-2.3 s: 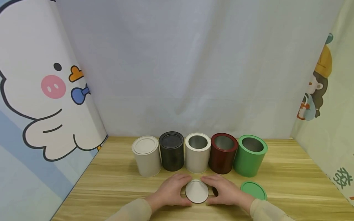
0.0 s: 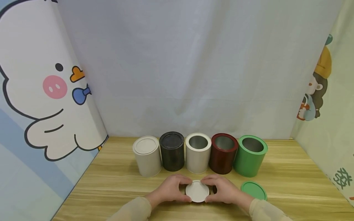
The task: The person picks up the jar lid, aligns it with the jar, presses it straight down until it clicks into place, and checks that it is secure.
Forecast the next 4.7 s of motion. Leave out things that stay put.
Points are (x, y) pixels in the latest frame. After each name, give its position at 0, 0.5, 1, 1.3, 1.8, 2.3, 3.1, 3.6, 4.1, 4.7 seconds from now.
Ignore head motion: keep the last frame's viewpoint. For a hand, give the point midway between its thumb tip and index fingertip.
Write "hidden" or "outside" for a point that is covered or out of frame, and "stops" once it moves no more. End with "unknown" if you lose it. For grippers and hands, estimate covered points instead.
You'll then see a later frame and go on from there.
white round jar lid: (197, 192) (197, 187) (199, 181) (200, 176) (200, 165) (201, 156) (199, 141) stops
left hand: (189, 186) (189, 182) (189, 176) (190, 171) (191, 162) (192, 153) (190, 139) stops
right hand: (199, 186) (200, 182) (201, 177) (202, 172) (204, 162) (205, 154) (202, 140) stops

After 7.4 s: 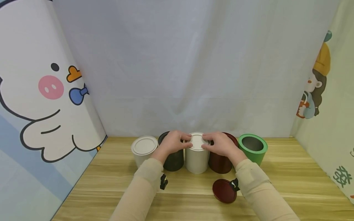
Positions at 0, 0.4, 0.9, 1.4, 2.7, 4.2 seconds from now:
left hand: (189, 140) (189, 139) (189, 139) (190, 138) (212, 167) (214, 184)
right hand: (199, 139) (198, 140) (199, 139) (203, 141) (223, 164) (226, 184)

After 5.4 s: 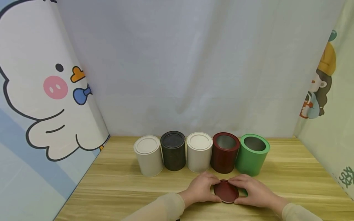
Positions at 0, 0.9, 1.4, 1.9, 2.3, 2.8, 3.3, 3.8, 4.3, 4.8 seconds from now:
dark red round jar lid: (226, 191) (227, 191) (229, 183) (230, 173) (231, 167) (231, 155) (229, 145) (227, 141) stops
left hand: (216, 186) (217, 185) (218, 177) (218, 169) (219, 162) (219, 152) (217, 143) stops
right hand: (225, 186) (226, 185) (229, 177) (231, 169) (232, 163) (231, 154) (229, 144) (228, 140) (227, 139) unknown

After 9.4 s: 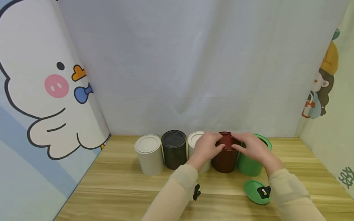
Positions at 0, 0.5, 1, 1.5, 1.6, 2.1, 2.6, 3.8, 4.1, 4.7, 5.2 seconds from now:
left hand: (219, 139) (225, 141) (235, 156) (242, 172) (243, 176) (244, 184) (245, 186) (239, 185) (239, 185) (239, 186) (241, 180)
right hand: (227, 139) (232, 140) (245, 153) (261, 169) (261, 172) (259, 185) (256, 186) (249, 188) (248, 188) (247, 188) (250, 184)

